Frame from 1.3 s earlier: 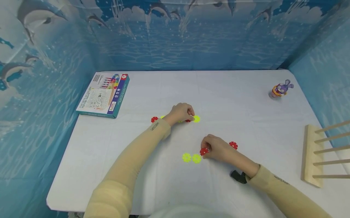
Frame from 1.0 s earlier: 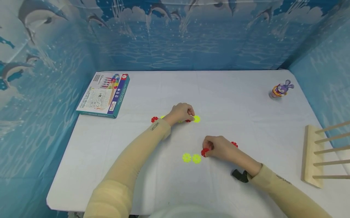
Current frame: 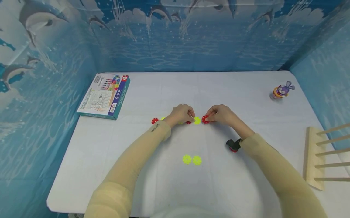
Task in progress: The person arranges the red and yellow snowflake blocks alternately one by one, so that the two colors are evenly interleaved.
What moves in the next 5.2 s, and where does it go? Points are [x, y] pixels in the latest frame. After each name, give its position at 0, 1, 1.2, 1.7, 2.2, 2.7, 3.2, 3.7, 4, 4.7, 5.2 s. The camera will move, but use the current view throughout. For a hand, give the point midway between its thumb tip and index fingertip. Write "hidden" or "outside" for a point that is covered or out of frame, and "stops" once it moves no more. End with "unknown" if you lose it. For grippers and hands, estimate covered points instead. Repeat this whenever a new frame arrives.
yellow snowflake block: [197, 160] [197, 160] [197, 160] [197, 160] [197, 160] [197, 160] [197, 160] [197, 160] [197, 160] [198, 160] [211, 130]
left hand: [199, 119] [200, 120] [200, 120] [204, 118] [206, 118] stops

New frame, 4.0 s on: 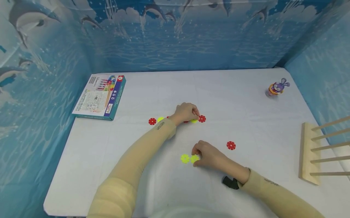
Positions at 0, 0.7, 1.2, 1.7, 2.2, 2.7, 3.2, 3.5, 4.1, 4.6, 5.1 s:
yellow snowflake block: [195, 159] [195, 159] [208, 129] [212, 117] [210, 119] stops
left hand: [204, 117] [204, 118] [204, 118] [204, 118] [204, 118] [204, 118] [205, 117] [209, 117] [213, 118] stops
right hand: [199, 161] [201, 160] [214, 129] [219, 115] [217, 117] [217, 118] [217, 118] [217, 118] [218, 118] [222, 121] [232, 142]

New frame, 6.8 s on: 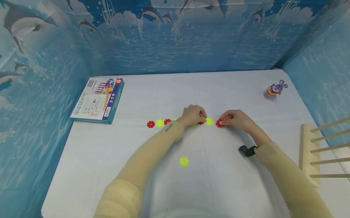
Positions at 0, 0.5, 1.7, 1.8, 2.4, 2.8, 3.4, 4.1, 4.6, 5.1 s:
left hand: [211, 120] [212, 120] [212, 119] [212, 119] [216, 118] [220, 119] stops
right hand: [225, 122] [223, 118] [223, 118] [223, 118] [223, 118] [224, 118] [225, 123] [195, 159] [192, 164] [192, 163]

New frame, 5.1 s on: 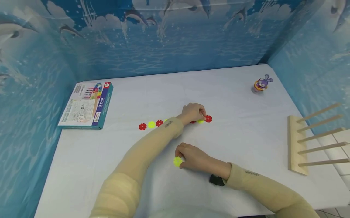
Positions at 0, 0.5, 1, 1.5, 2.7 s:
yellow snowflake block: [178, 162] [177, 162] [183, 159] [211, 120] [216, 118]
right hand: [184, 163] [184, 163] [191, 158] [218, 120] [222, 117]

